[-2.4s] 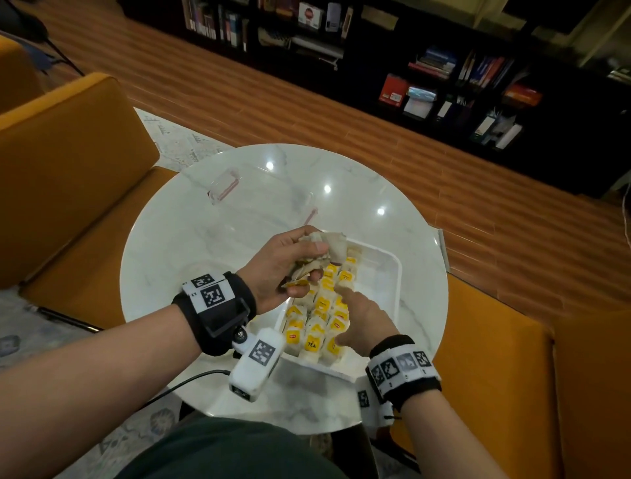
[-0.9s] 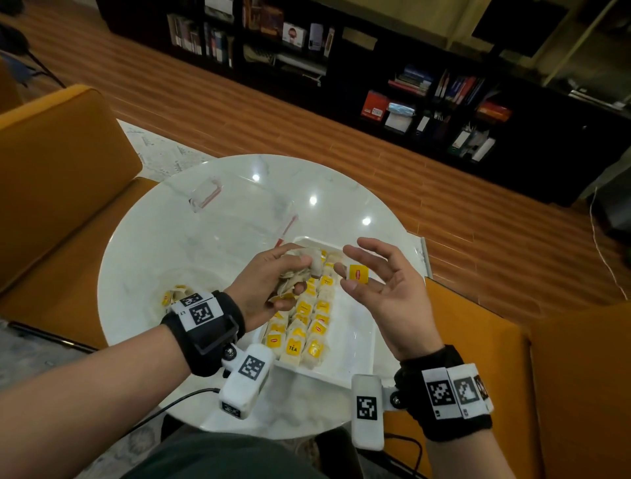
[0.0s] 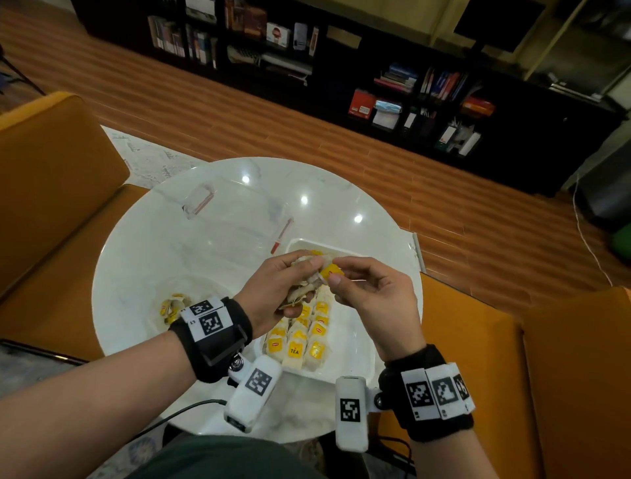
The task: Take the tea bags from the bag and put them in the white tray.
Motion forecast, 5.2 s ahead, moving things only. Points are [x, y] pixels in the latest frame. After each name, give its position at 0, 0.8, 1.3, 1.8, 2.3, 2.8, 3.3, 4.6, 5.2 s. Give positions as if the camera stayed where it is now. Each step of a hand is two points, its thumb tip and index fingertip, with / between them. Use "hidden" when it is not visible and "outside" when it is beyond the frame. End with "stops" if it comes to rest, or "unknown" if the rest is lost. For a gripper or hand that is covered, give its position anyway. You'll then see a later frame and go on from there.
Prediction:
bunch of tea bags: [304, 284] [301, 289] [294, 292] [278, 284] [278, 282] [285, 288] [299, 293] [297, 283] [286, 252]
tea bag with yellow tag: [328, 271] [323, 272] [348, 270] [316, 355] stops
tea bag with yellow tag: hidden hidden hidden hidden hidden hidden hidden [331, 300] [348, 301]
left hand: [320, 260]/[328, 265] [323, 278]/[321, 270] [307, 274]/[313, 275] [279, 286]/[291, 270] [298, 290]/[297, 269] [293, 280]/[302, 275] [312, 279]/[322, 280] [308, 280]/[315, 269] [296, 252]/[300, 240]
right hand: [331, 278]/[336, 263] [334, 276]/[335, 266] [357, 269]/[358, 268] [318, 352]/[316, 351] [316, 351]/[317, 350] [314, 324]/[321, 322] [307, 309]/[306, 282] [334, 298]/[341, 256] [349, 291]/[346, 271]

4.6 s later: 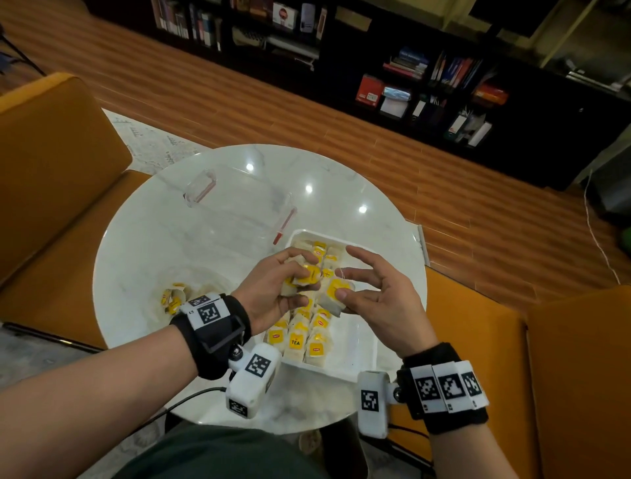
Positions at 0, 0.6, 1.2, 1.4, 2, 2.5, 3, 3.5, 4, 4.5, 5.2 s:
bunch of tea bags: [300, 276] [288, 244] [256, 242] [249, 241] [250, 241] [247, 248] [241, 254] [262, 248] [288, 265] [293, 273] [248, 268]
tea bag with yellow tag: [334, 294] [351, 295] [355, 258] [346, 266] [349, 261] [344, 264] [345, 262] stops
tea bag with yellow tag: hidden hidden hidden hidden hidden hidden hidden hidden [330, 255] [356, 269] [345, 264]
left hand: [310, 273]/[319, 262] [299, 244]/[304, 231] [272, 244]/[272, 234] [263, 241]/[265, 235] [265, 244]/[265, 236] [260, 250]/[263, 242] [254, 255]/[257, 247] [277, 248]/[274, 242] [300, 268]/[310, 250] [304, 261]/[306, 258] [260, 259]/[259, 261]
right hand: [337, 292]/[346, 249] [352, 284]/[350, 264] [364, 255]/[357, 254] [359, 262]/[345, 262] [360, 257]/[362, 257] [360, 257]/[348, 260] [347, 259]/[355, 262] [315, 255]/[312, 240] [339, 262]/[341, 259] [359, 266]/[361, 265] [359, 261]/[352, 262]

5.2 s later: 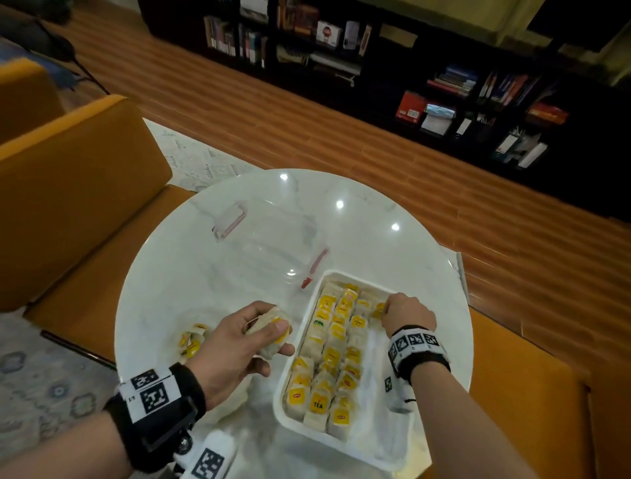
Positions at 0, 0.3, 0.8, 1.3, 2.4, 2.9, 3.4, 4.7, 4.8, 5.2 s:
bunch of tea bags: [271, 330] [276, 328] [301, 336] [333, 359] [304, 340] [271, 335] [285, 331] [356, 350] [356, 354] [348, 362]
tea bag with yellow tag: hidden hidden hidden [356, 351] [395, 337] [379, 311] [380, 321] hidden hidden hidden
left hand: [286, 321]/[285, 319] [286, 319]/[294, 315] [314, 334]/[314, 322] [348, 342]/[351, 339] [310, 332]/[315, 330] [279, 324]/[282, 324] [295, 323]/[297, 323] [361, 351]/[373, 352] [363, 355]/[375, 358] [369, 362]/[370, 362]
right hand: [396, 311]/[388, 310] [395, 309]/[393, 308] [344, 319]/[342, 322] [359, 358]/[365, 349] [400, 333]/[397, 333] [390, 315]/[383, 320] [393, 313]/[393, 307] [393, 357]/[382, 345] [388, 362]/[379, 334] [384, 367]/[375, 360]

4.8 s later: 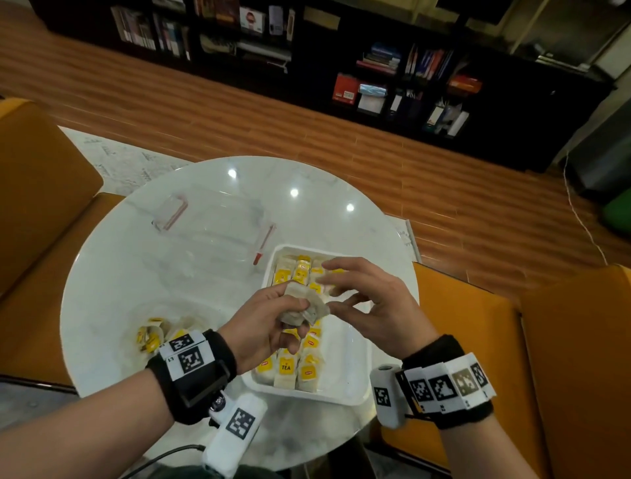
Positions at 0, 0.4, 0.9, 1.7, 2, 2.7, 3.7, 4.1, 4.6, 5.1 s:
bunch of tea bags: [303, 304] [298, 313] [279, 306] [258, 298] [268, 302] [284, 308] [287, 312] [274, 311] [255, 277] [260, 253]
tea bag with yellow tag: hidden [318, 298] [340, 288] [332, 286] hidden hidden hidden [331, 291] hidden hidden
tea bag with yellow tag: hidden hidden hidden hidden hidden [306, 300] [335, 285] [346, 280] [327, 285] [333, 307]
left hand: [310, 304]/[319, 303] [315, 309]/[317, 310] [290, 305]/[295, 300] [263, 297]/[263, 293] [291, 304]/[277, 296] [293, 303]/[302, 297] [296, 301]/[310, 299] [280, 310]/[293, 300] [263, 270]/[266, 267] [272, 247]/[270, 245]
right hand: [330, 303]/[318, 280] [328, 309]/[320, 305] [351, 282]/[344, 283] [331, 270]/[334, 270] [287, 291]/[286, 288] [316, 319]/[302, 285] [343, 283]/[339, 273] [349, 278]/[351, 263] [331, 291]/[333, 278] [339, 296]/[330, 300]

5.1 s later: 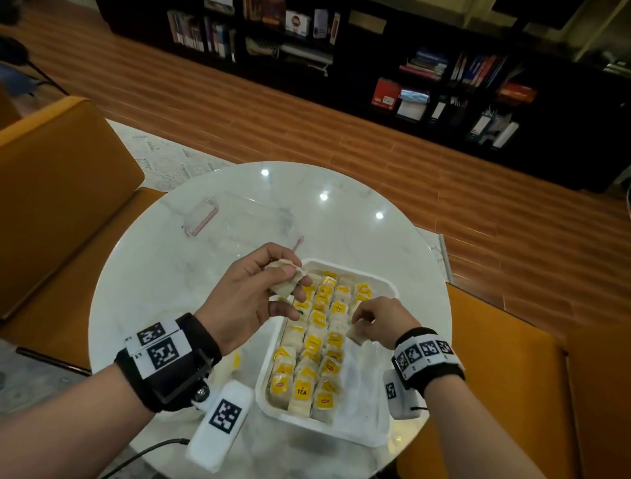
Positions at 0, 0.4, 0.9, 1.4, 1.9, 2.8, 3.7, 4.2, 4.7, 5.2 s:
bunch of tea bags: [286, 278] [291, 278] [302, 280] [290, 290] [289, 287] [313, 311] [259, 298] [266, 313] [300, 321] [292, 320]
tea bag with yellow tag: [358, 332] [359, 319] hidden hidden hidden hidden hidden hidden [360, 312] [360, 312]
tea bag with yellow tag: hidden hidden hidden hidden [328, 322] [353, 309] [284, 293] [289, 313] [381, 308] [357, 339]
left hand: [299, 272]/[298, 269] [297, 272]/[305, 269] [316, 274]/[321, 271] [304, 284]/[310, 279] [304, 282]/[311, 276] [324, 305]/[321, 302] [273, 305]/[285, 299] [284, 317]/[288, 320] [304, 322]/[318, 315] [295, 323]/[299, 309]
right hand: [365, 321]/[354, 323] [372, 317]/[361, 312] [306, 339]/[302, 276] [323, 319]/[325, 311] [307, 324]/[304, 323] [362, 313]/[362, 303] [299, 295]/[301, 292] [296, 315]/[304, 313] [383, 308]/[389, 309] [366, 329]/[359, 330]

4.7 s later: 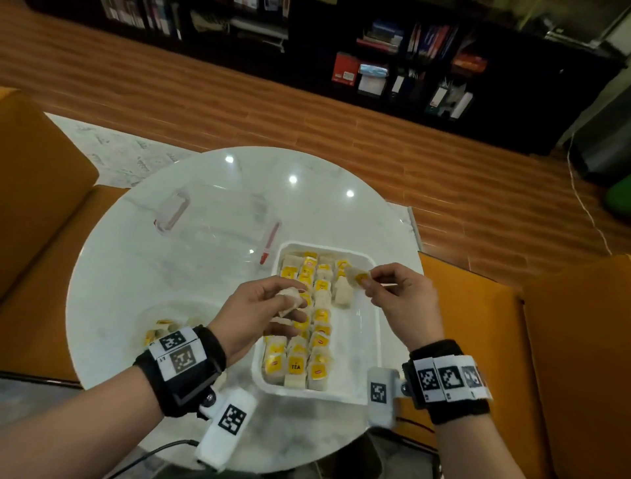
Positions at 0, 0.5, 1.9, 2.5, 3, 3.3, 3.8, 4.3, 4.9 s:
tea bag with yellow tag: [362, 279] [342, 312] hidden [343, 304] hidden hidden hidden hidden hidden
tea bag with yellow tag: hidden hidden [320, 299] [348, 287] [340, 321] [339, 308] [345, 306] stops
clear plastic bag of tea bags: [173, 331] [173, 331] [173, 331] [173, 331] [173, 331] [173, 331] [173, 331] [138, 351] [129, 359]
left hand: [292, 302]/[305, 293] [283, 303]/[285, 290] [321, 289]/[317, 284] [301, 305]/[301, 291] [264, 323]/[272, 298] [265, 319]/[273, 295] [193, 307]/[201, 296] [155, 322]/[160, 302] [165, 328]/[159, 338]
right hand: [364, 279]/[369, 279] [349, 302]/[343, 303] [337, 309]/[332, 301] [359, 295]/[359, 290] [349, 313]/[338, 312] [351, 300]/[345, 299] [279, 314]/[272, 307] [208, 367]/[215, 372] [179, 355]/[192, 308]

